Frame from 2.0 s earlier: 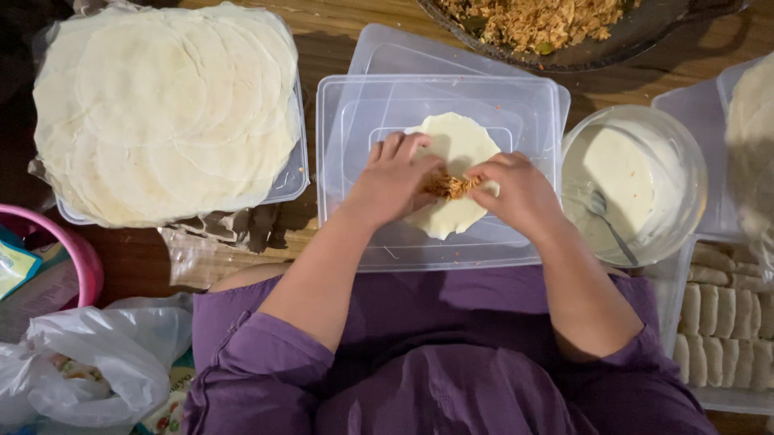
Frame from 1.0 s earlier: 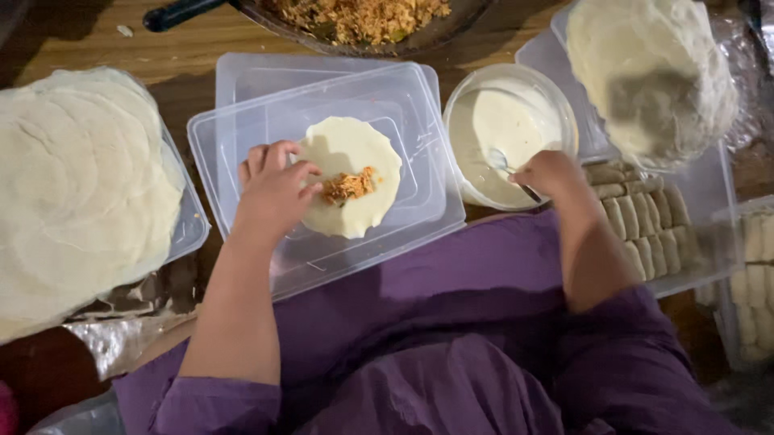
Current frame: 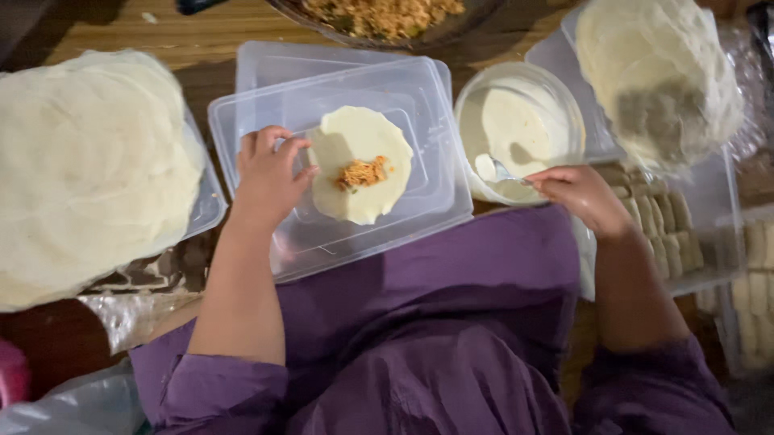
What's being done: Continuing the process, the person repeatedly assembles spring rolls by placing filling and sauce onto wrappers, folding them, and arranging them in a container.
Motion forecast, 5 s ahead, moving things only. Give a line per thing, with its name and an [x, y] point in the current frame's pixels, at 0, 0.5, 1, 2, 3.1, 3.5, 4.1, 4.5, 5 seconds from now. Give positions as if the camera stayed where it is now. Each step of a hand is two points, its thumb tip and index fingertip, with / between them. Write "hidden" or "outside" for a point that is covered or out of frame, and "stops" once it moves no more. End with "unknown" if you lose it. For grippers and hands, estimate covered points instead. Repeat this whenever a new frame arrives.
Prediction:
round wrapper / spring roll: [360, 162] [360, 162] [364, 162] [352, 149] [369, 150] [361, 145] [357, 149] [355, 145] [357, 153]
small metal spoon: [505, 176] [413, 155] [507, 169] [516, 178] stops
left hand: [314, 170]/[305, 149] [303, 182]/[294, 164] [343, 219]/[333, 216] [327, 179]/[326, 167] [348, 197]/[348, 185] [376, 193]/[363, 152] [345, 186]/[341, 165] [378, 206]/[370, 171] [364, 196]/[344, 165]
right hand: [540, 184]/[531, 176] [448, 176]/[432, 166] [500, 177]/[494, 160] [356, 193]/[346, 168] [406, 184]/[404, 175] [381, 183]/[379, 180] [376, 184]/[373, 180] [376, 137]/[378, 132] [372, 151]/[370, 147]

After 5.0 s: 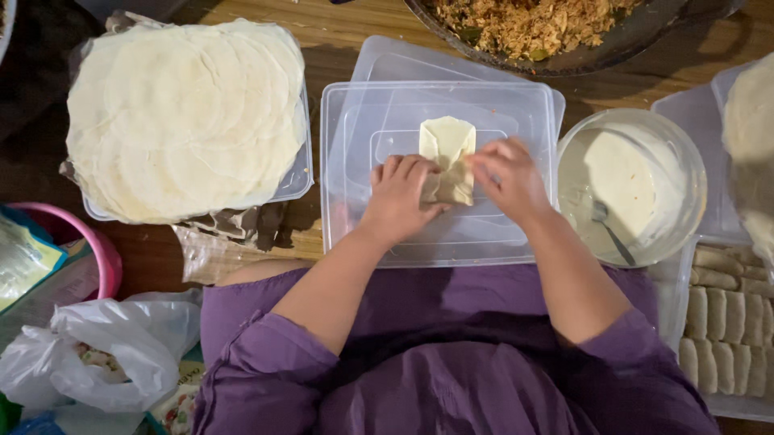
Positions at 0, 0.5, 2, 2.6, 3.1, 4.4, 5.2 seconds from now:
round wrapper / spring roll: [449, 162] [448, 159] [453, 142] [454, 136] [464, 127] outside hidden
left hand: [448, 208]/[436, 172] [433, 196]/[431, 176] [436, 157]/[430, 140] [417, 130]/[416, 127] [439, 151]/[450, 104] [455, 169]/[478, 175] [406, 174]/[442, 168]
right hand: [468, 166]/[467, 161] [447, 199]/[450, 178] [461, 154]/[458, 135] [477, 134]/[472, 127] [483, 125]/[489, 102] outside outside

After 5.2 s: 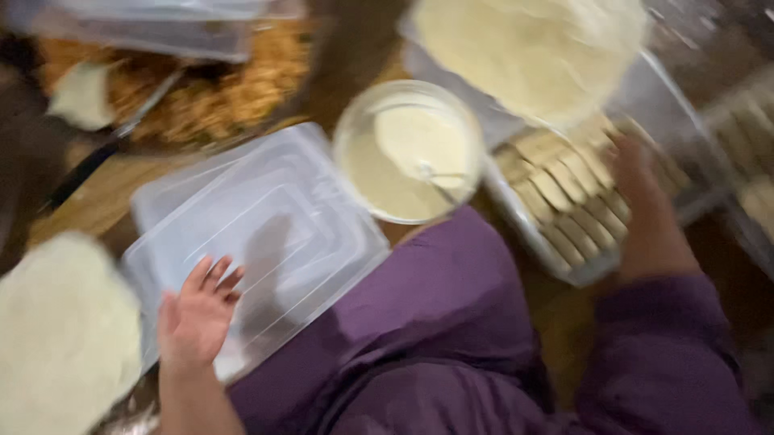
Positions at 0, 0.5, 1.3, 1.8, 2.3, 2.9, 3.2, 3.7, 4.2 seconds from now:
left hand: [163, 300]/[205, 265] outside outside outside outside outside outside outside outside
right hand: [595, 149]/[600, 132] [362, 172]/[360, 149] [312, 203]/[304, 196] [316, 204]/[309, 197] [316, 208]/[311, 204] stops

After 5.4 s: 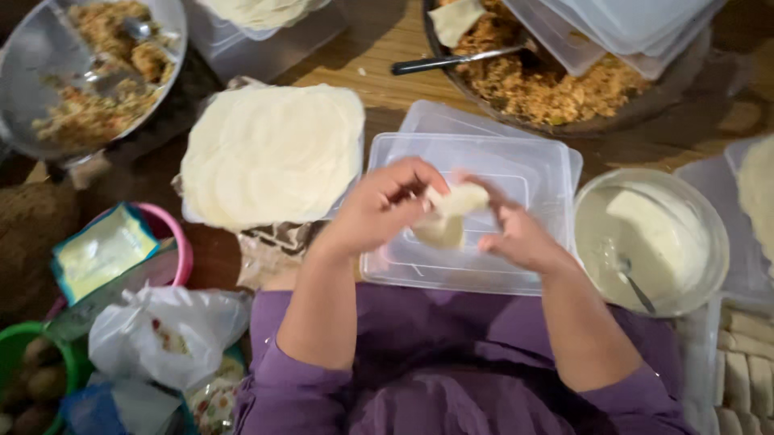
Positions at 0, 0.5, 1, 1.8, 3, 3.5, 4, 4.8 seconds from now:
thin round wrapper: [450, 211] [459, 199] [487, 209] [475, 192] stops
portion of orange shredded filling: hidden hidden hidden hidden hidden hidden [598, 102] [539, 145]
left hand: [424, 202]/[441, 186] [458, 200]/[438, 168] [452, 214]/[457, 207] [458, 232]/[460, 225] [477, 260]/[485, 214] [479, 235]/[481, 214] [463, 208]/[461, 196] [431, 172]/[428, 165]
right hand: [476, 247]/[463, 186] [480, 204]/[489, 170] [520, 209]/[522, 200] [516, 221]/[515, 218] [629, 86]/[633, 68] [597, 89]/[616, 84] [595, 104]/[613, 103] [544, 151]/[544, 148]

